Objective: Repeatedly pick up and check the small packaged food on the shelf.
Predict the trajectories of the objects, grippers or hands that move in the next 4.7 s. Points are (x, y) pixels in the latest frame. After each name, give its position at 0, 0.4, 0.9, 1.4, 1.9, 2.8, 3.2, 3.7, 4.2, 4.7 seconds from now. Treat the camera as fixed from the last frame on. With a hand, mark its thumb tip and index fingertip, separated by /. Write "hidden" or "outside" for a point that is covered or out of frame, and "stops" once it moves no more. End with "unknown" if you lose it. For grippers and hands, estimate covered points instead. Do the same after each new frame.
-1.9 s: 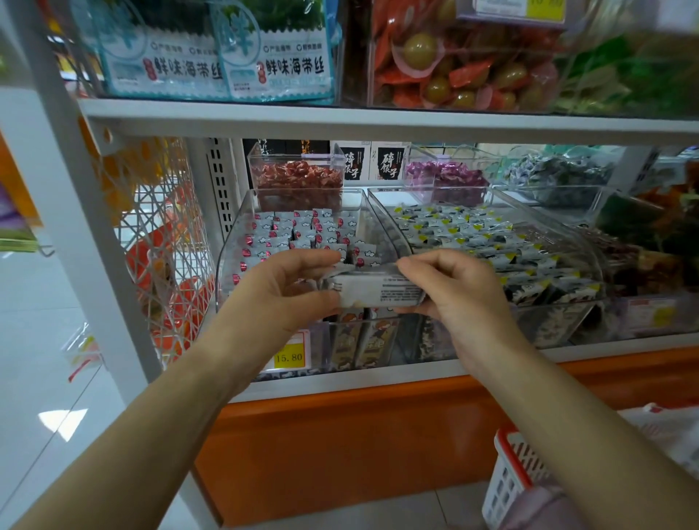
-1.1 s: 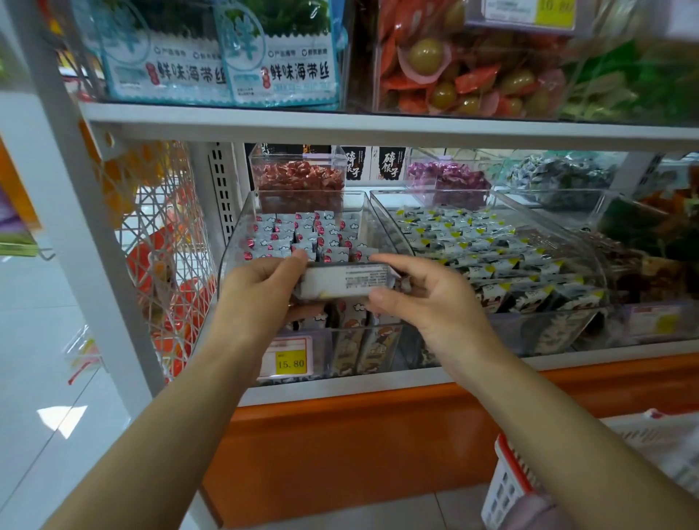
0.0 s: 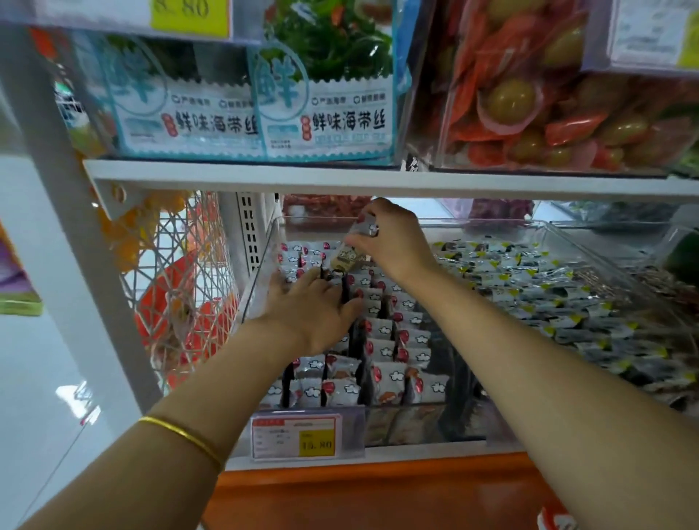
small white cartoon snack packet: (354, 245) (334, 275) hidden hidden hidden hidden hidden hidden hidden hidden
small white cartoon snack packet: hidden hidden (331, 256) (358, 237) (372, 341) (387, 339) (390, 350) (394, 361) (408, 387) (386, 399)
left hand: (361, 296)/(342, 293) (353, 305)/(341, 273) (351, 307)/(332, 279) (336, 298)/(328, 275) (305, 340)/(326, 345) (309, 329)/(312, 353) (310, 333)/(316, 350) (339, 353)/(340, 318) (365, 378)/(372, 360) (348, 369)/(345, 402)
right hand: (345, 232)/(361, 213) (321, 265)/(328, 272) (327, 250)/(336, 245) (387, 217)/(388, 226) (433, 328)/(426, 336) (466, 333)/(463, 345) (468, 330)/(460, 340) (440, 347)/(429, 342) (440, 341)/(444, 362) (429, 353)/(427, 373)

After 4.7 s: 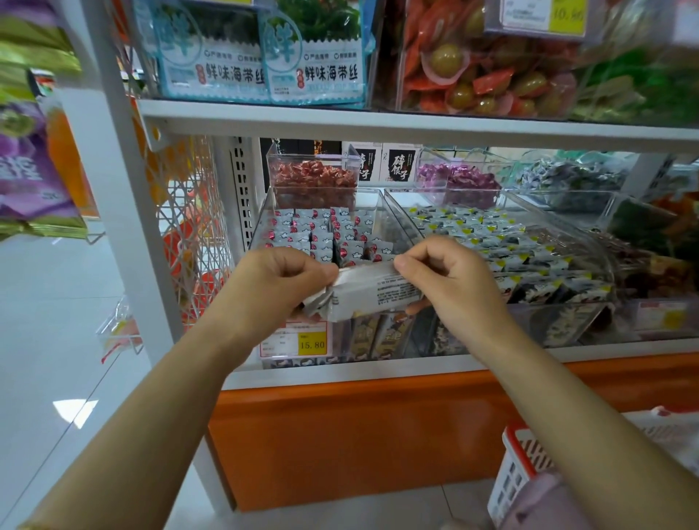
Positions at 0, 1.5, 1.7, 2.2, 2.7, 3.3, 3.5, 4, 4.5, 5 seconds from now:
small white cartoon snack packet: (366, 292) (324, 211) (320, 221) hidden hidden hidden hidden hidden hidden hidden
small white cartoon snack packet: hidden hidden hidden (323, 207) (354, 233) (370, 243) (374, 256) (385, 269) (377, 257) (383, 254)
left hand: (336, 267)/(335, 292) (347, 237)/(331, 240) (341, 239)/(327, 238) (337, 241)/(321, 243) (308, 237)/(319, 236) (311, 245)/(318, 252) (318, 241)/(334, 238) (351, 279)/(356, 259) (338, 253)/(346, 253) (341, 255)/(336, 261)
right hand: (398, 259)/(397, 273) (318, 207)/(323, 212) (322, 203)/(314, 210) (327, 185)/(328, 189) (398, 220)/(399, 225) (421, 241)/(426, 252) (423, 249)/(419, 242) (427, 244)/(418, 242) (416, 243)/(410, 253) (423, 240)/(415, 248)

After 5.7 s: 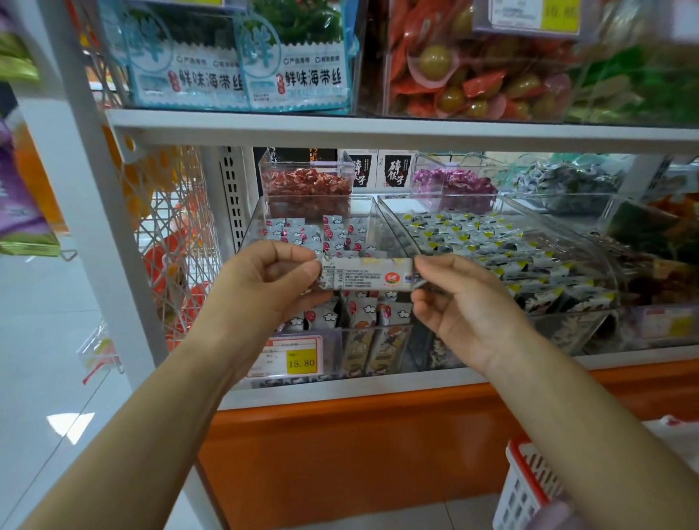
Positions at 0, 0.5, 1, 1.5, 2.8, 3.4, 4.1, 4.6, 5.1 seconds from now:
small white cartoon snack packet: (368, 273) (363, 269) (370, 291) (354, 275) hidden hidden hidden hidden hidden
small white cartoon snack packet: (358, 333) (358, 333) (358, 333) (358, 333) (358, 333) (357, 334) (400, 271) (374, 268) (369, 272)
left hand: (314, 268)/(316, 265) (320, 287)/(332, 259) (340, 288)/(345, 257) (315, 256)/(325, 258) (325, 250)/(306, 231) (340, 311)/(332, 272) (349, 282)/(338, 247) (312, 259)/(333, 282) (304, 264)/(314, 298)
right hand: (409, 263)/(411, 263) (403, 266)/(406, 259) (387, 263)/(383, 281) (375, 284)/(377, 253) (343, 195)/(329, 195) (363, 294)/(345, 284) (437, 217)/(439, 224) (424, 248)/(420, 259) (420, 258)/(418, 247)

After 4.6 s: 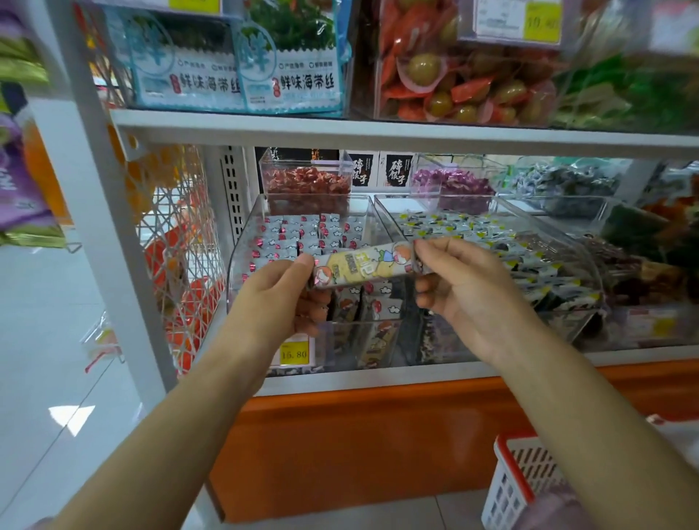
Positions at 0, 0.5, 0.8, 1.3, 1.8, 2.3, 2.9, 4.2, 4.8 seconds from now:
small white cartoon snack packet: (364, 264) (359, 268) (369, 269) (357, 262) (357, 258) (351, 267) (357, 276) (364, 289) (340, 328)
left hand: (304, 255)/(324, 278) (297, 260)/(305, 292) (308, 252)/(329, 264) (310, 256)/(320, 262) (297, 256)/(309, 257) (302, 260)/(308, 245) (322, 271)/(325, 248) (323, 314)/(319, 269) (328, 315)/(318, 262)
right hand: (412, 246)/(407, 257) (408, 256)/(406, 245) (417, 254)/(406, 245) (397, 256)/(390, 259) (406, 252)/(395, 259) (400, 273)/(393, 247) (388, 266)/(375, 255) (358, 274)/(370, 244) (358, 256)/(338, 253)

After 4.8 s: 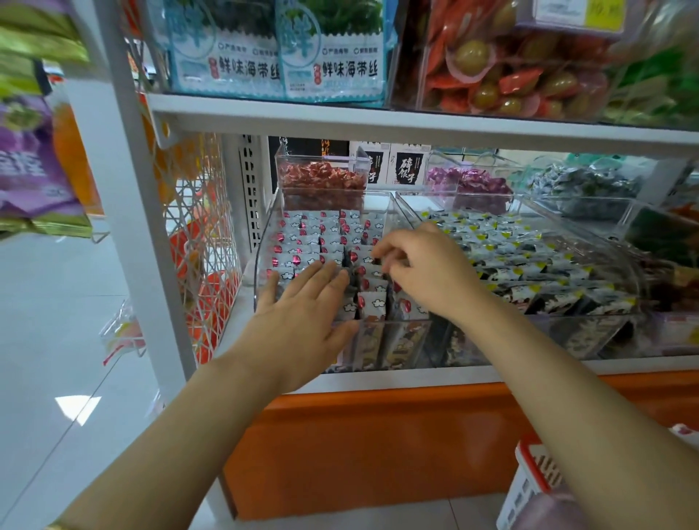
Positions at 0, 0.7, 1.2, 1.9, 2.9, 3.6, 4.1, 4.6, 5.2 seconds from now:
small white cartoon snack packet: hidden (382, 288) (416, 249) (381, 257) (396, 266) (392, 263) (386, 273) (390, 284) (384, 270)
left hand: (358, 313)/(346, 258) (359, 304)/(348, 252) (357, 264)/(352, 231) (316, 251)/(324, 273) (352, 256)/(344, 257) (333, 258)/(333, 266) (342, 284)/(358, 247) (353, 263)/(373, 269) (349, 256)/(358, 250)
right hand: (387, 253)/(366, 249) (377, 275)/(385, 276) (469, 219)/(469, 226) (432, 257)/(432, 256) (432, 246)/(424, 256) (444, 243)/(432, 243) (436, 265)/(419, 249) (414, 272)/(415, 266) (408, 265)/(406, 254)

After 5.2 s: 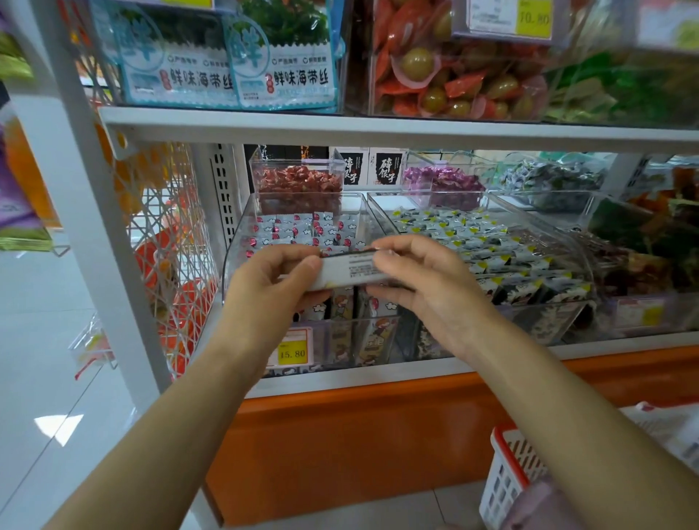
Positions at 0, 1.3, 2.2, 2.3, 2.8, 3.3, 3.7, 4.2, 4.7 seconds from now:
small white cartoon snack packet: (347, 270) (339, 288) hidden hidden hidden hidden hidden hidden hidden
small white cartoon snack packet: hidden hidden (339, 272) (343, 265) (361, 259) (350, 258) (353, 259) (346, 254) (347, 263)
left hand: (313, 258)/(322, 252) (341, 295)/(332, 290) (287, 277)/(303, 266) (286, 272)/(302, 262) (311, 262)/(326, 258) (296, 254)/(305, 252) (314, 262)/(318, 251) (299, 259)/(308, 254) (302, 262)/(309, 244)
right hand: (371, 264)/(368, 253) (331, 280)/(328, 273) (337, 255)/(338, 259) (342, 238)/(345, 241) (405, 231)/(400, 241) (395, 253)/(396, 253) (393, 249)/(388, 249) (387, 246)/(377, 255) (388, 257)/(385, 257)

